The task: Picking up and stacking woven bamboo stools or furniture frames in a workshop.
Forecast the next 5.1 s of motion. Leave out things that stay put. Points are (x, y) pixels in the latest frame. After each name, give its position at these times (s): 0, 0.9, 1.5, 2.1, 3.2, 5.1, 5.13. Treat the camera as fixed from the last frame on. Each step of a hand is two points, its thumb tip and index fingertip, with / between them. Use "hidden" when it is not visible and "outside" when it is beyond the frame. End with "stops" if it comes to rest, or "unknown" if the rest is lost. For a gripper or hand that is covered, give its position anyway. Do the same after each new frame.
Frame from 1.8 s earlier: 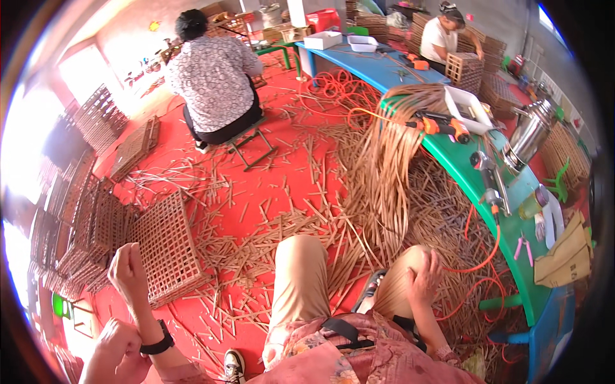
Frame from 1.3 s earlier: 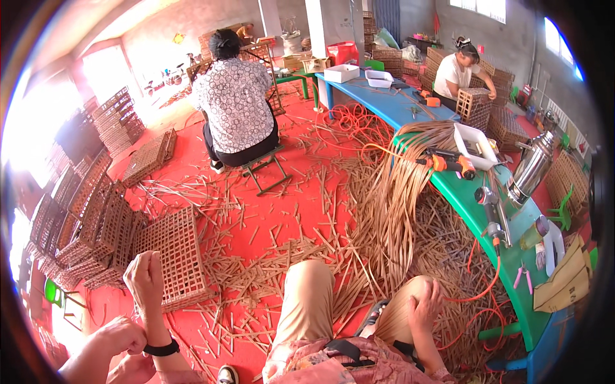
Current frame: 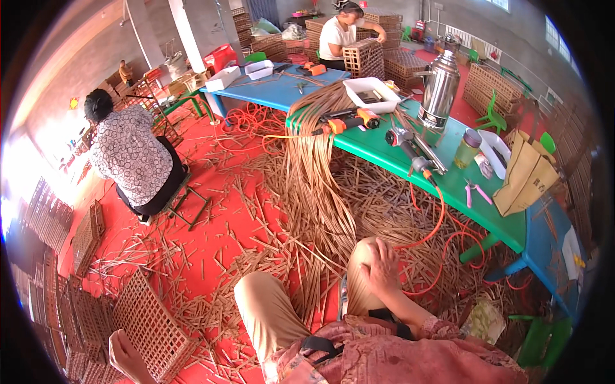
left hand: (117, 332)/(119, 335) (122, 330)/(124, 331) (127, 327)/(127, 327) (129, 327)/(131, 330) (136, 322)/(137, 324) (146, 315)/(146, 316) (146, 316)/(147, 316)

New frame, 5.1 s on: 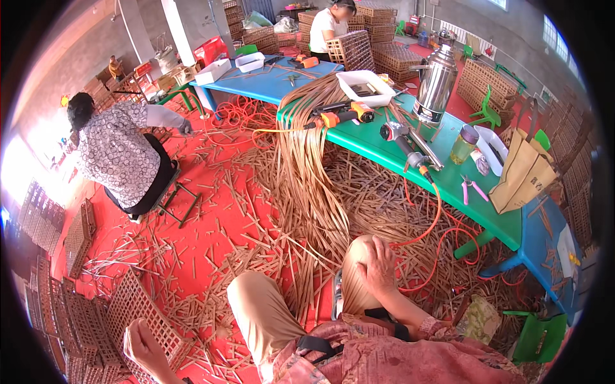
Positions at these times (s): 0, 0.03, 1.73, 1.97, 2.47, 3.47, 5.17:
left hand: (137, 322)/(138, 323) (137, 322)/(138, 323) (276, 292)/(273, 294) stops
right hand: (359, 265)/(369, 243) (359, 265)/(369, 243) (482, 218)/(490, 210) (484, 218)/(492, 209) (448, 229)/(458, 219) (375, 270)/(396, 248) (375, 269)/(397, 247)

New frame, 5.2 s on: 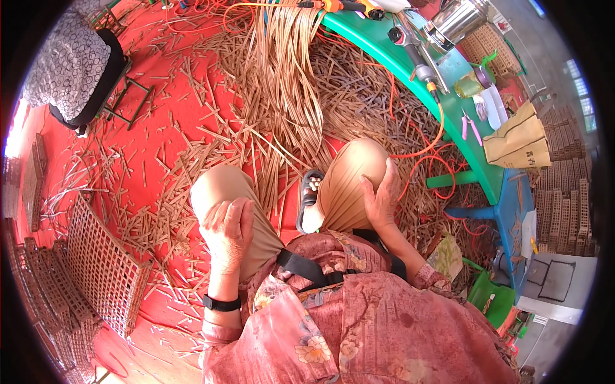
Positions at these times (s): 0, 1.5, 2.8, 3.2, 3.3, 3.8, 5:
right hand: (362, 179)/(391, 160) (362, 179)/(390, 158) (502, 193)/(511, 192) (498, 176)/(509, 174) (500, 181)/(509, 178) (504, 170)/(500, 167) (508, 171)/(500, 168)

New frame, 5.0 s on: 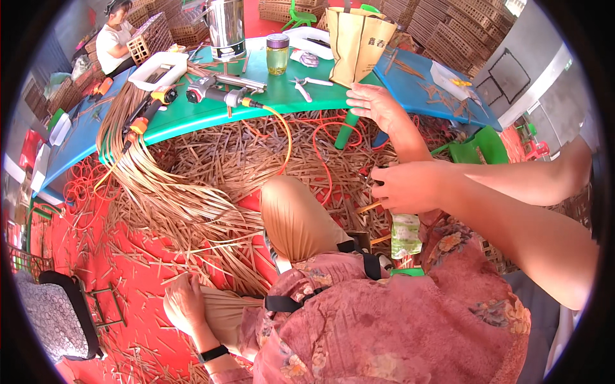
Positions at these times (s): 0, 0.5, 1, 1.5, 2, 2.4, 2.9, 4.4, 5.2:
right hand: (351, 85)/(347, 88) (394, 200)/(395, 200) (418, 209)/(412, 199) (432, 207)/(431, 204) (393, 142)/(386, 136) (375, 103)/(376, 100) (372, 100)/(369, 95) (380, 116)/(378, 110) (428, 179)/(420, 181)

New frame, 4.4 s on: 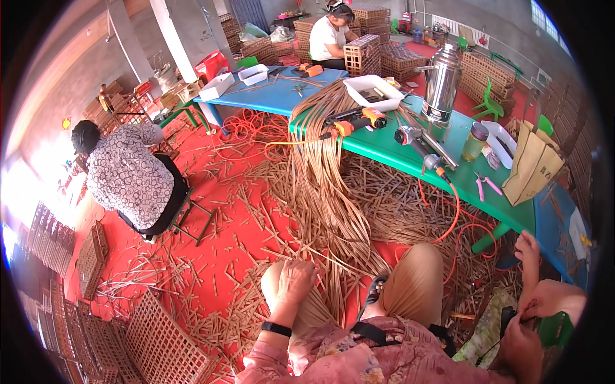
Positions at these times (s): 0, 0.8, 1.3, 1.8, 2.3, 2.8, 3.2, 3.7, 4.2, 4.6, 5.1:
right hand: (522, 244)/(523, 238) (522, 316)/(517, 313) (525, 304)/(515, 305) (513, 239)/(516, 231) (523, 243)/(522, 241) (500, 341)/(503, 329) (505, 339)/(505, 330) (500, 343)/(501, 336) (516, 286)/(509, 283) (506, 266)/(509, 256) (506, 265)/(509, 255)

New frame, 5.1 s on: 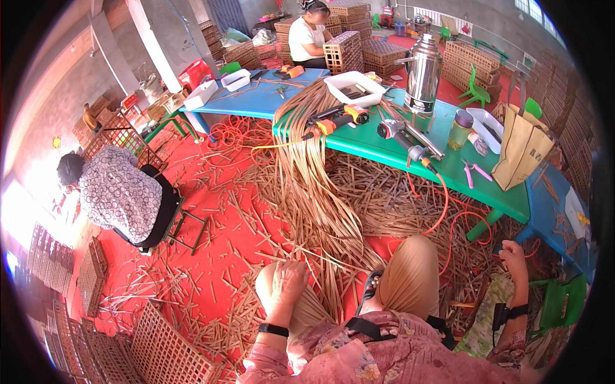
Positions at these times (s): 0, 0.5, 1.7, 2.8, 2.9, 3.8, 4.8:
right hand: (502, 252)/(504, 242) (502, 252)/(505, 240) (499, 255)/(501, 243) (497, 259)/(499, 250) (497, 259)/(499, 249) (497, 261)/(499, 256) (496, 260)/(499, 250)

